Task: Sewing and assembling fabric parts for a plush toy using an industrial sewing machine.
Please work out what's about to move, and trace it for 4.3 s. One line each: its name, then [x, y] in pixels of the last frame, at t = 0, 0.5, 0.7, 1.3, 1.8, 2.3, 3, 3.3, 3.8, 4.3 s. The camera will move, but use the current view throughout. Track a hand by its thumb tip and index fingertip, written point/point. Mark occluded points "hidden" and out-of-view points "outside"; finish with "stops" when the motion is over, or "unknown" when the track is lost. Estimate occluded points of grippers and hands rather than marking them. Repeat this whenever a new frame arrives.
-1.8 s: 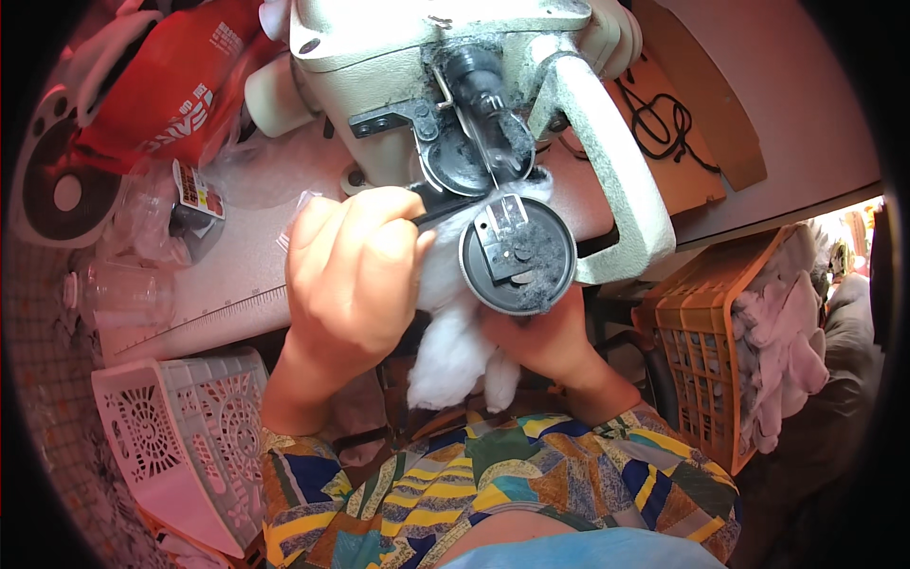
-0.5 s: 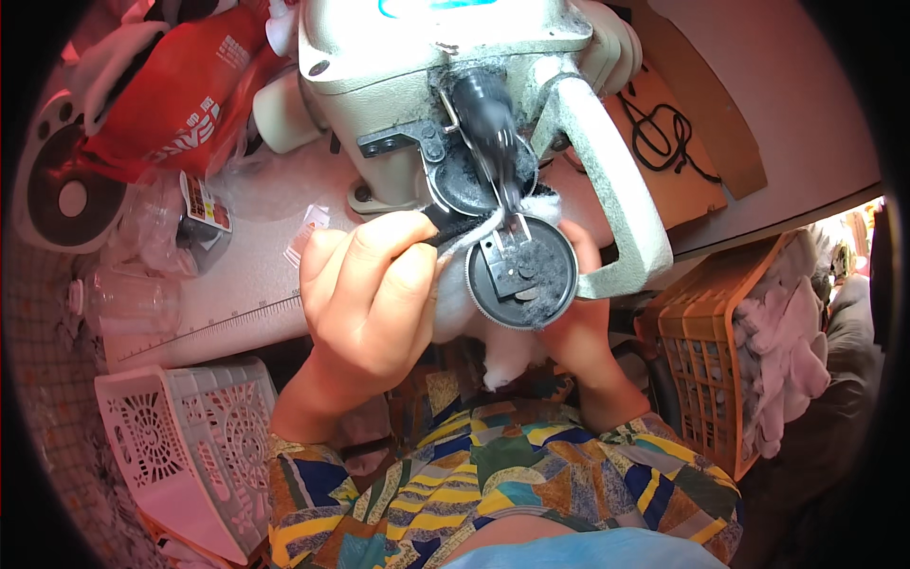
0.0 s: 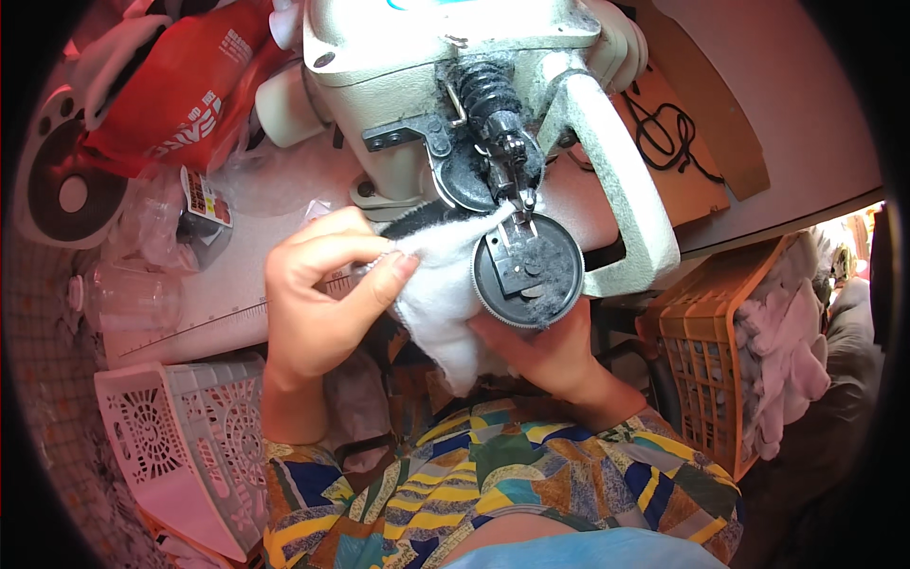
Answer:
white fleece glove with black cuff: [444, 289] [471, 324] [451, 314] [462, 322] [493, 363] [410, 354] [415, 360] [396, 360] [384, 346] [392, 332]
left hand: [406, 263]/[400, 263] [441, 246]/[441, 230] [438, 266]/[430, 253] [442, 236]/[429, 222] [487, 299]/[486, 284] [410, 376]/[404, 339] [369, 367]/[379, 337] [383, 362]/[375, 346] [355, 357]/[318, 329] [401, 356]/[374, 337]
right hand: [476, 331]/[497, 251] [501, 307]/[548, 205] [478, 319]/[519, 221] [540, 213]/[534, 167] [548, 298]/[553, 280] [435, 413]/[422, 395] [465, 324]/[461, 327] [443, 358]/[418, 354] [441, 349]/[465, 330] [428, 319]/[416, 305]

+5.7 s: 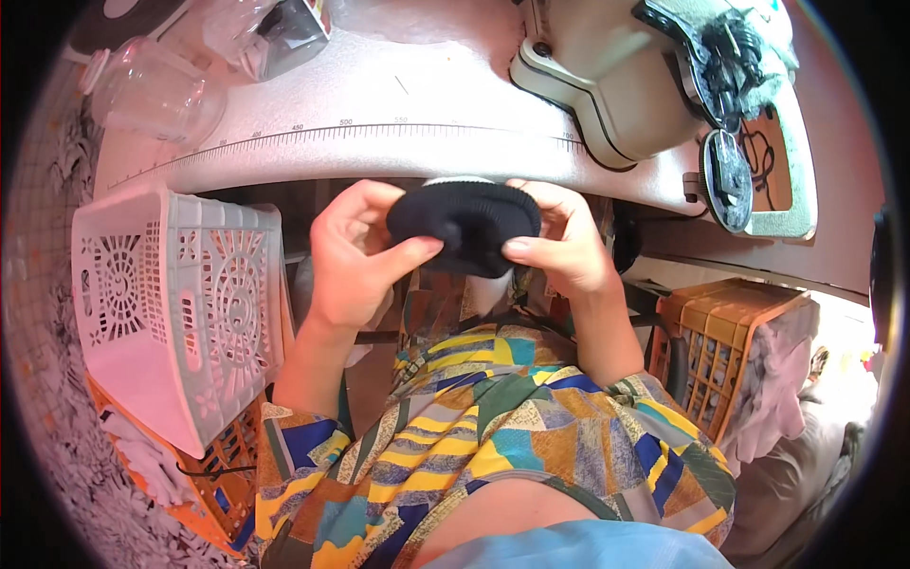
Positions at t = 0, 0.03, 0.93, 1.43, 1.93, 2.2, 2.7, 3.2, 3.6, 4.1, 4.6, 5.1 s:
white fleece glove with black cuff: [466, 230] [464, 225] [465, 238] [470, 233] [408, 287] [94, 312] [101, 251] [171, 235] hidden hidden hidden hidden
white fleece glove: hidden hidden hidden hidden hidden hidden hidden hidden hidden [777, 383] [670, 287] [478, 232]
left hand: [420, 228]/[418, 208] [424, 236]/[414, 215] [461, 286]/[459, 263] [439, 270]/[441, 248] [413, 327]/[390, 277] [60, 344]/[53, 317] [94, 274]/[97, 260] [182, 234]/[162, 240] [152, 228]/[143, 228] [161, 163]/[153, 155] [556, 333]/[595, 229] [445, 268]/[462, 245]
right hand: [504, 240]/[497, 212] [495, 247]/[506, 221] [477, 314]/[487, 267] [507, 269]/[509, 260] [436, 408]/[402, 409] [444, 342]/[409, 331] [473, 308]/[450, 285] [460, 304]/[436, 270] [630, 263]/[653, 244] [764, 370]/[777, 373] [640, 414]/[669, 402] [786, 85]/[783, 82]

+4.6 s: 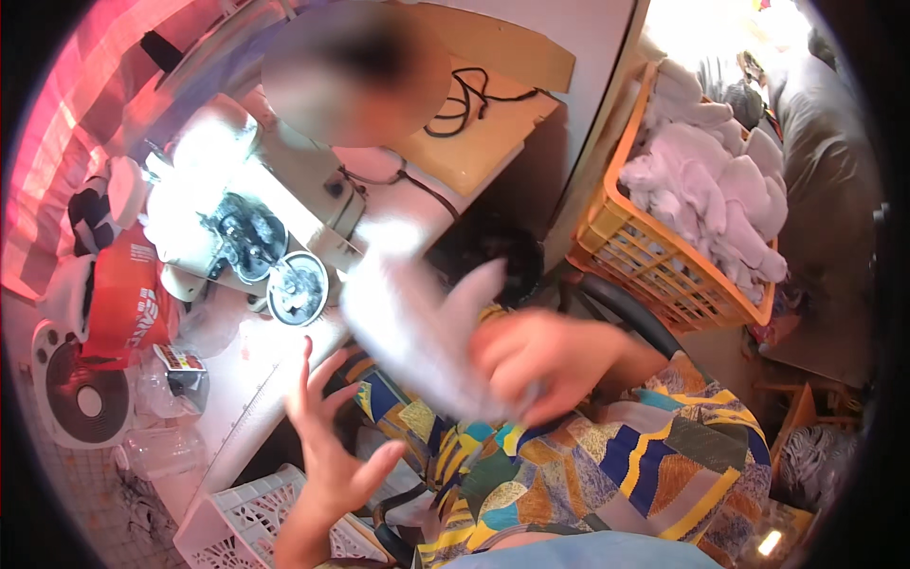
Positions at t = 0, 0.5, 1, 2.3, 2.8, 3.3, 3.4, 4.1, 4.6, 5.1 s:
white fleece glove: [419, 334] [356, 399] [344, 452] [402, 457] [404, 469] [405, 459] [394, 458] [394, 456] [424, 458] [391, 452]
black knit cuff: hidden hidden [321, 69] [406, 416] [390, 411] [347, 398] [348, 405] [353, 403] [370, 409] [352, 410]
left hand: [391, 436]/[335, 372] [363, 434]/[347, 419] [369, 454]/[352, 434] [380, 416]/[371, 400] [351, 407]/[390, 402] [321, 419]/[350, 386] [315, 430]/[351, 388] [309, 422]/[355, 385] [399, 419]/[389, 400] [315, 440]/[354, 399]
right hand: [528, 414]/[530, 389] [381, 36]/[383, 34] [322, 84]/[330, 55] [373, 380]/[373, 381] [378, 357]/[372, 345] [385, 441]/[362, 390] [384, 438]/[369, 390] [393, 429]/[387, 394] [371, 435]/[373, 413] [388, 408]/[393, 397]

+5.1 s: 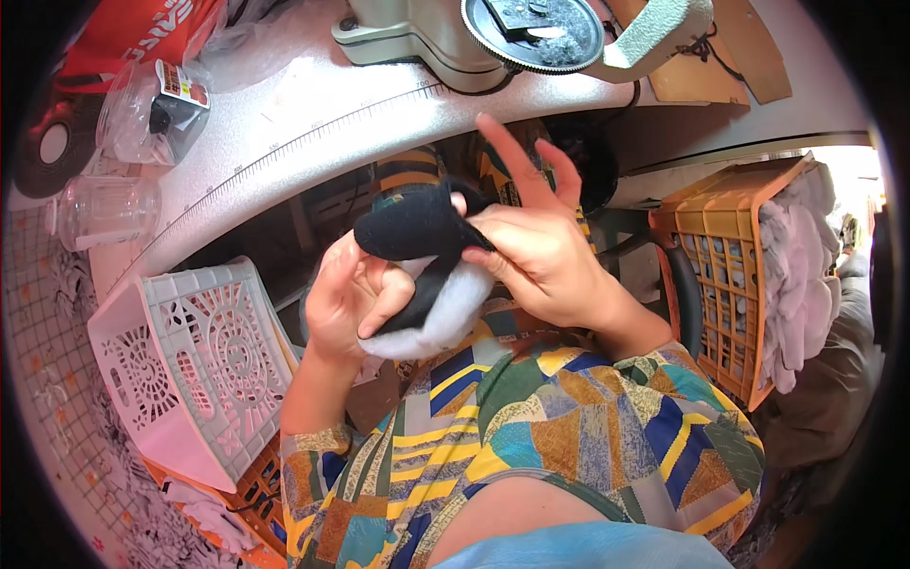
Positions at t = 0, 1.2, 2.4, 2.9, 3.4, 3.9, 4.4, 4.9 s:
white fleece glove: [438, 310] [439, 288] [520, 287] [499, 284] [497, 239] [446, 141] [455, 114] [463, 106]
black knit cuff: [415, 228] [483, 222] [489, 234] [481, 219] [489, 183] [435, 29] [451, 23] [446, 20]
left hand: [344, 245]/[420, 213] [423, 259]/[375, 180] [477, 341]/[448, 315] [477, 293]/[444, 284] [456, 246]/[453, 229] [409, 60]/[378, 47] [416, 65]/[413, 27] [420, 59]/[411, 35]
right hand: [468, 250]/[474, 238] [500, 268]/[443, 244] [519, 338]/[513, 266] [530, 264]/[567, 240] [532, 215]/[558, 199] [518, 44]/[504, 35] [548, 14]/[543, 5] [665, 117]/[682, 85]

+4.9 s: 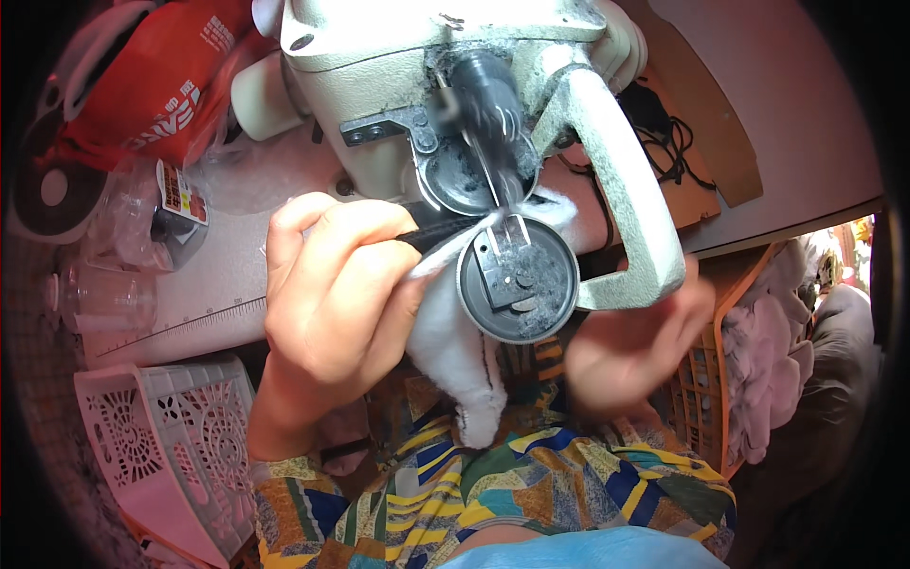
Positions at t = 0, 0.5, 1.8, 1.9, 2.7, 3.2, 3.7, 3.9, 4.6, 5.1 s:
white fleece glove: [449, 324] [427, 291] [436, 320] [443, 320] [423, 324] [423, 328] [426, 334] [429, 324] [449, 333] [430, 312]
black knit cuff: [438, 229] [419, 226] [420, 222] [432, 224] [416, 226] [427, 221] [427, 251] [423, 225] [451, 220] [418, 217]
left hand: [413, 263]/[407, 256] [385, 302]/[362, 281] [389, 266]/[380, 253] [403, 257]/[397, 246] [373, 275]/[364, 265] [413, 259]/[393, 253] [385, 324]/[371, 302] [374, 281]/[363, 262] [418, 248]/[414, 243] [368, 272]/[364, 255]
right hand: [623, 317]/[647, 275] [479, 330]/[469, 310] [496, 314]/[501, 281] [499, 310]/[505, 272] [450, 350]/[463, 262] [454, 333]/[465, 276] [439, 354]/[452, 278] [441, 355]/[445, 286] [471, 320]/[508, 228] [452, 346]/[459, 279]

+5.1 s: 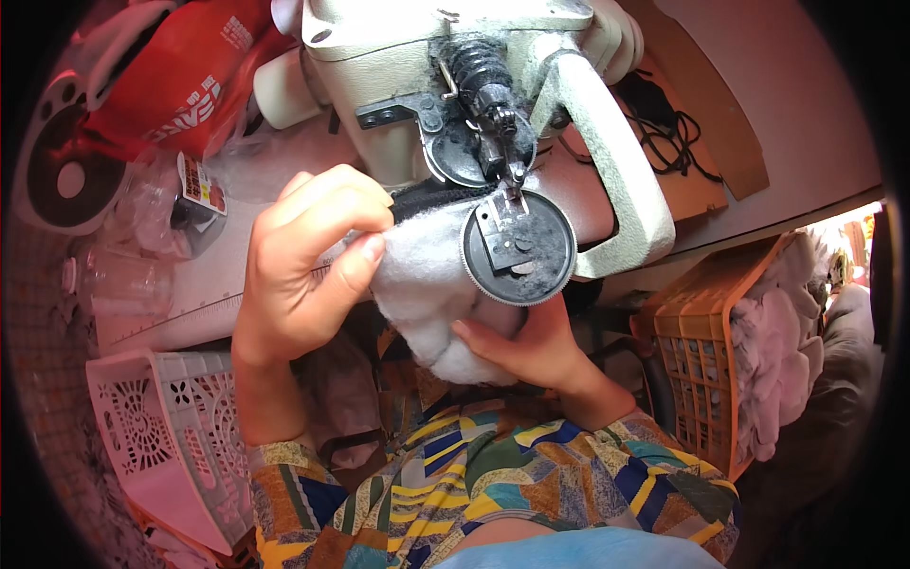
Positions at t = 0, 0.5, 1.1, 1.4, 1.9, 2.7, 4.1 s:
white fleece glove: [438, 292] [452, 298] [435, 294] [452, 303] [458, 312] [440, 361] [403, 295]
black knit cuff: [427, 199] [443, 200] [412, 190] [425, 184] [443, 249] [462, 317] [403, 341]
left hand: [379, 250]/[375, 234] [421, 227]/[415, 223] [393, 233]/[384, 224] [425, 223]/[427, 205] [429, 211]/[423, 195] [442, 357]/[433, 336] [393, 352]/[371, 331]
right hand: [460, 327]/[467, 263] [478, 306]/[499, 234] [480, 324]/[487, 245] [523, 285]/[539, 216] [547, 203]/[532, 169] [455, 393]/[462, 377] [412, 387]/[433, 356]

